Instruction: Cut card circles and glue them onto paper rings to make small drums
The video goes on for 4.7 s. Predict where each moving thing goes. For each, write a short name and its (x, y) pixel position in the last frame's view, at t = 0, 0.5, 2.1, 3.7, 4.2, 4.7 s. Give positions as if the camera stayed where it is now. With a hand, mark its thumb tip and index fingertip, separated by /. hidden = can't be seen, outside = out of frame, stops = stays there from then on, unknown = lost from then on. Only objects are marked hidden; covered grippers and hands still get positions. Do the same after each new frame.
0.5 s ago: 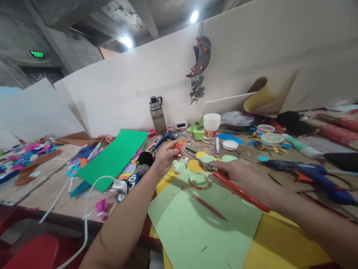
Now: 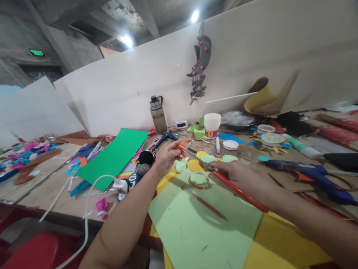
scissors with red and yellow handles: (215, 172) (216, 172) hidden hidden (223, 170) hidden
left hand: (181, 151)/(186, 142) (182, 151)/(186, 141) (175, 149)/(179, 150) (175, 150)/(180, 151) (175, 149)/(180, 151) (175, 143)/(180, 146)

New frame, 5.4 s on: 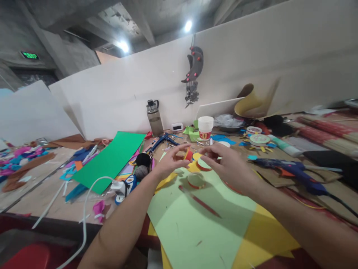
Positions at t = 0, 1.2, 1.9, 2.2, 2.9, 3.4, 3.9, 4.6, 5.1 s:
red paper ring with yellow card top: (189, 155) (195, 163) (193, 162) (190, 162) (193, 177) (194, 168) (195, 168) (200, 155) (190, 150)
paper ring with light green card top: hidden hidden hidden hidden hidden (176, 163) (179, 162) (180, 149) (181, 151)
left hand: (191, 163)/(191, 145) (199, 170)/(202, 156) (198, 165)/(203, 162) (192, 160)/(194, 154) (190, 182)/(200, 161) (181, 167)/(174, 160) (182, 170)/(178, 157) (181, 156)/(180, 142) (193, 164)/(185, 144)
right hand: (202, 155)/(201, 155) (204, 161)/(198, 160) (200, 165)/(196, 164) (205, 159)/(205, 164) (194, 183)/(182, 182) (200, 173)/(196, 170) (195, 176)/(191, 167) (196, 164)/(198, 145) (185, 158)/(186, 140)

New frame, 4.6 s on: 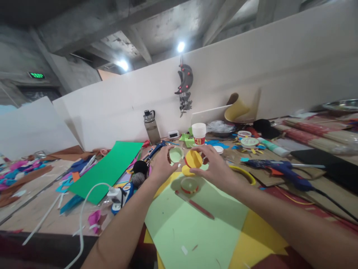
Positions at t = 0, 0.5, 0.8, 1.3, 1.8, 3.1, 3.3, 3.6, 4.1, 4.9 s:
red paper ring with yellow card top: (194, 158) (183, 154) (185, 157) (188, 157) (187, 156) (187, 157) (187, 158) (183, 157) (184, 160) (182, 157)
paper ring with light green card top: (176, 155) (175, 156) (178, 157) (180, 156) (180, 156) (180, 158) (180, 158) (182, 160) stops
left hand: (176, 162)/(175, 148) (187, 168)/(179, 150) (186, 167)/(180, 148) (187, 165)/(183, 147) (186, 160)/(182, 148) (188, 168)/(185, 146) (189, 169)/(185, 145) (183, 159)/(183, 147) (180, 160)/(183, 153) (180, 160)/(183, 151)
right hand: (190, 167)/(190, 150) (180, 163)/(179, 145) (183, 166)/(182, 147) (189, 163)/(182, 148) (187, 163)/(189, 145) (190, 166)/(184, 148) (189, 166)/(184, 149) (187, 165)/(184, 147) (195, 163)/(182, 154) (196, 161)/(184, 150)

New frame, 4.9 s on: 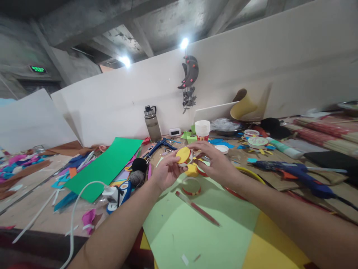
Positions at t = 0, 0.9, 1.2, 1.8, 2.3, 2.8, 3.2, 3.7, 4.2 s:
red paper ring with yellow card top: (184, 155) (184, 155) (185, 156) (190, 155) (190, 156) (190, 156) (190, 157) (191, 156) (191, 152)
paper ring with light green card top: (186, 161) (186, 161) (185, 159) (183, 156) (183, 156) (184, 156) (184, 156) (184, 157) (178, 169)
left hand: (182, 159)/(186, 149) (183, 158)/(185, 148) (185, 159)/(186, 146) (192, 165)/(186, 143) (193, 166)/(187, 145) (194, 167)/(186, 147) (194, 167)/(186, 147) (191, 165)/(185, 149) (181, 171)/(181, 159)
right hand: (199, 160)/(187, 148) (198, 160)/(187, 149) (192, 162)/(186, 148) (195, 160)/(190, 147) (193, 162)/(188, 147) (192, 164)/(186, 147) (192, 165)/(186, 147) (192, 162)/(187, 148) (193, 153)/(189, 152)

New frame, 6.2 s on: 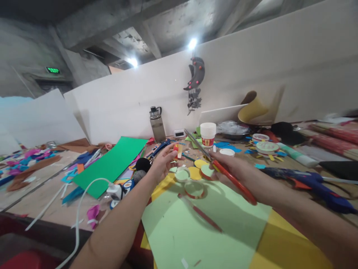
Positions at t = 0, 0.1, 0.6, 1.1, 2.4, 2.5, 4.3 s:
scissors with red and yellow handles: (214, 163) (213, 163) (211, 173) (211, 175) (215, 174) (216, 170) hidden
red paper ring with yellow card top: (178, 150) (179, 151) (178, 153) (178, 155) (171, 145) (172, 147) (177, 158)
left hand: (178, 151)/(179, 143) (177, 151)/(179, 143) (177, 153)/(181, 145) (179, 155)/(183, 147) (167, 146)/(172, 143) (167, 146)/(173, 145) (173, 154)/(179, 159)
right hand: (208, 172)/(200, 159) (208, 174)/(200, 162) (208, 185)/(209, 186) (207, 184)/(214, 190) (205, 182)/(203, 173) (206, 177)/(207, 175) unknown

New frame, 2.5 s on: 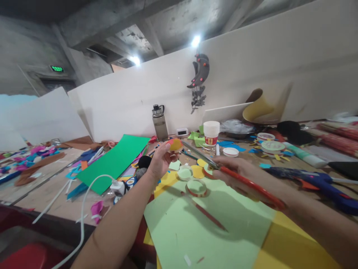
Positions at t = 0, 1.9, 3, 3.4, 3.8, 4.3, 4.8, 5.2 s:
scissors with red and yellow handles: (220, 168) hidden (229, 169) (239, 171) stops
red paper ring with yellow card top: (175, 145) (180, 156) (191, 157) (200, 165) (198, 166) (186, 167) stops
left hand: (170, 144)/(176, 143) (176, 152)/(182, 157) (197, 164)/(195, 147) (207, 176)/(206, 156) (205, 175)/(206, 157) (188, 176)/(193, 159) (186, 182)/(196, 165) (191, 174)/(195, 167)

